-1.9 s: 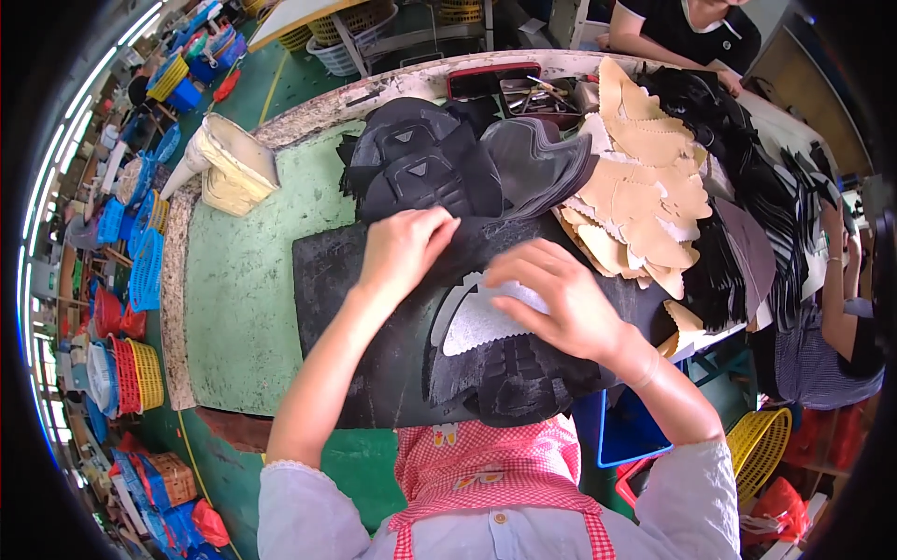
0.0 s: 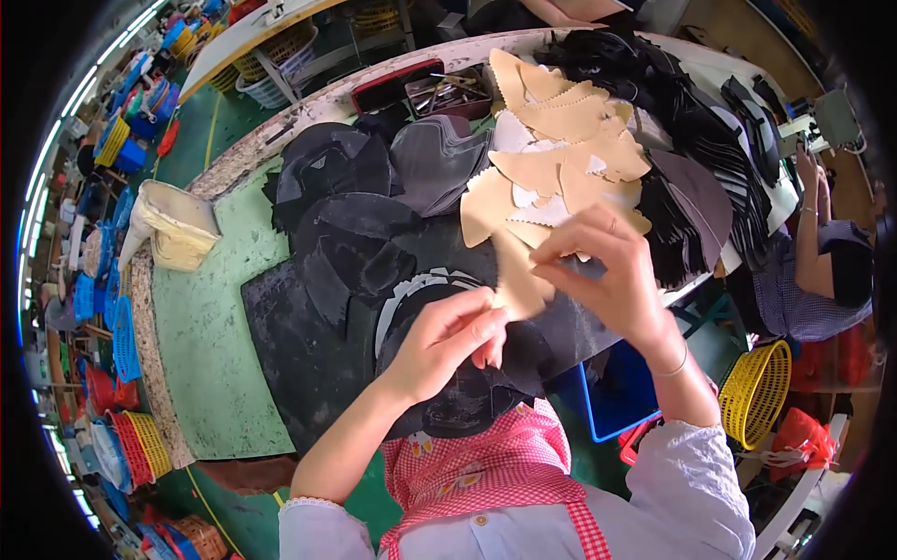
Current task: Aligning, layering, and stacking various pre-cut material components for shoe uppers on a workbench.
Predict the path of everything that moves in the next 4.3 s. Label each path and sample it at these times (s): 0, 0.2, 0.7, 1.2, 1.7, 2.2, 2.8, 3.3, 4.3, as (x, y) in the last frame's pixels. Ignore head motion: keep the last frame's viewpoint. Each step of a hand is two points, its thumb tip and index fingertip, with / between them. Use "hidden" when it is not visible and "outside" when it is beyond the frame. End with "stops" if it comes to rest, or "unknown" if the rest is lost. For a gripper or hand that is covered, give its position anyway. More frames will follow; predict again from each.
black shoe upper: (350, 252) (350, 252) (350, 252) (350, 252) (350, 252) (350, 252) (365, 234) (346, 219) (467, 372)
white serrated toe reinforcement: (519, 276) (459, 266) (497, 286) (490, 279) (455, 390) (440, 324) (445, 320) (445, 320) hidden
white serrated toe reinforcement: hidden (599, 205) (599, 205) (599, 205) (599, 205) (599, 205) (599, 205) (585, 196) (620, 244)
left hand: (498, 316)/(502, 342) (501, 331)/(499, 347) (502, 332)/(499, 357) (519, 345)/(506, 352) (412, 400)/(442, 369) (398, 326)/(405, 351) (374, 297)/(380, 248) (349, 263)/(350, 234) (564, 207)/(572, 222)
right hand: (534, 303)/(538, 288) (519, 326)/(514, 312) (529, 327)/(521, 321) (522, 354)/(530, 336) (601, 327)/(590, 299) (491, 321)/(508, 326) (555, 225)/(569, 215) (583, 210)/(587, 196) (617, 228)/(602, 226)

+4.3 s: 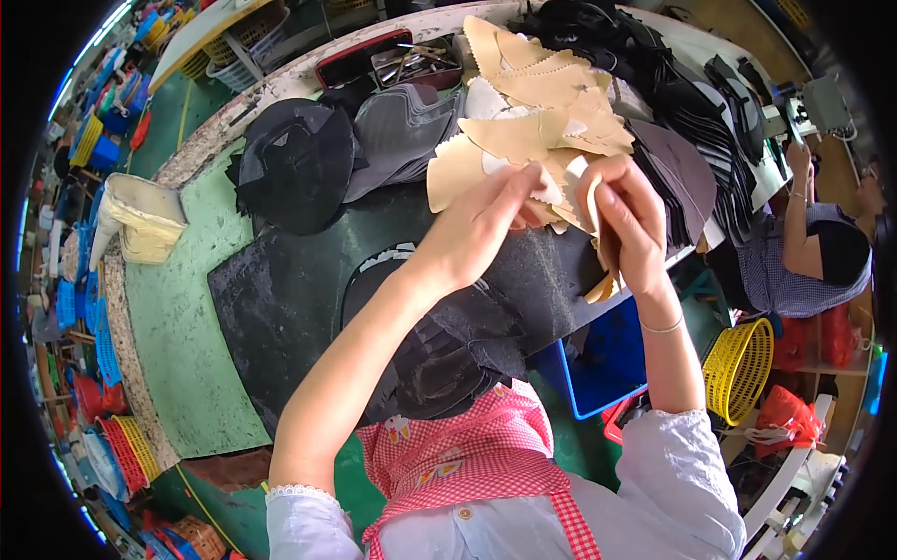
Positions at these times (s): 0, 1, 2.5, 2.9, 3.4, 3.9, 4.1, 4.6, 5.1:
black shoe upper: (297, 161) (297, 161) (297, 161) (297, 161) (279, 163) (264, 223) (146, 244) (443, 341) (443, 341)
white serrated toe reinforcement: (596, 213) (567, 285) (419, 337) (387, 305) (389, 310) (389, 310) (389, 310) hidden hidden
white serrated toe reinforcement: hidden hidden (498, 161) (498, 161) (498, 161) (498, 161) (498, 161) (511, 160) (446, 213)
left hand: (532, 174)/(541, 191) (521, 263)/(515, 294) (311, 325)/(383, 330) (365, 326)/(353, 342) (297, 206)/(291, 204) (207, 242)/(214, 240) (92, 274)/(103, 253) (428, 275)/(425, 252) (445, 278)/(447, 300)
right hand: (591, 196)/(574, 194) (555, 273)/(560, 229) (466, 319)/(481, 312) (416, 283)/(439, 267) (428, 261)/(449, 253) (346, 313)/(338, 291) (385, 259)/(376, 239) (522, 146)/(515, 116) (467, 279)/(465, 264)

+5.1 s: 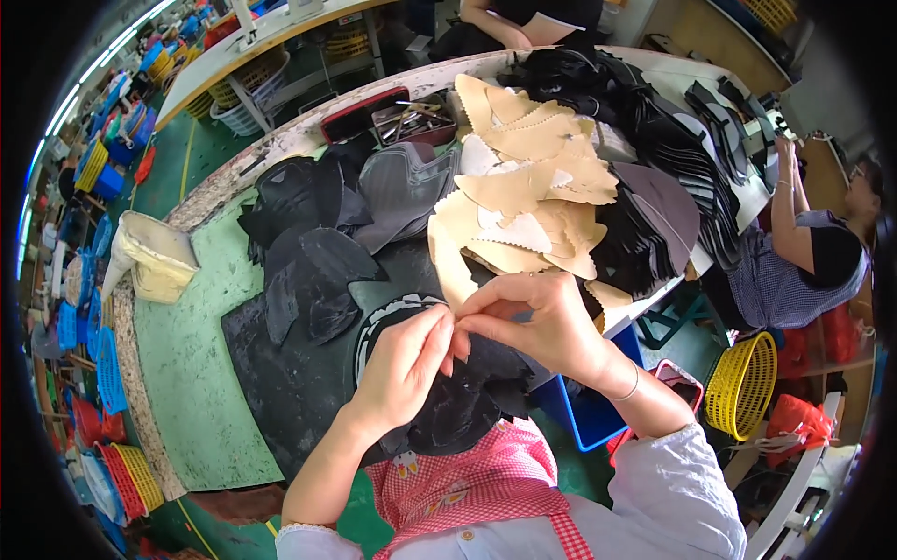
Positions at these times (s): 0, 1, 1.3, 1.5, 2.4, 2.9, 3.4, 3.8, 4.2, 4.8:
black shoe upper: (315, 280) (315, 280) (315, 280) (315, 280) (437, 368) (443, 383) stops
white serrated toe reinforcement: (451, 269) (449, 439) (414, 353) (415, 346) hidden hidden hidden hidden hidden hidden
white serrated toe reinforcement: hidden hidden hidden hidden hidden hidden (550, 216) (610, 233) (463, 274) (467, 379)
bunch of tan serrated pieces: (530, 133) (530, 133) (530, 133) (530, 133) (532, 135) (538, 140) (515, 167) stops
tan backing paper: hidden hidden hidden hidden hidden hidden hidden (610, 233) (463, 274) (547, 336)
left hand: (452, 326)/(454, 345) (388, 421)/(411, 396) (359, 367)/(383, 390) (384, 370)/(381, 389) (460, 402)/(466, 370) (479, 233)/(478, 217) (482, 246)/(491, 211) (511, 262)/(508, 266) (484, 335)/(483, 350) (426, 382)/(446, 359)
right hand: (472, 326)/(470, 313) (508, 376)/(502, 353) (465, 340)/(483, 342) (458, 331)/(479, 334) (478, 188)/(488, 183) (559, 205)/(556, 198) (547, 225)/(547, 227) (621, 228)/(620, 222) (500, 336)/(496, 320) (593, 288)/(571, 295)

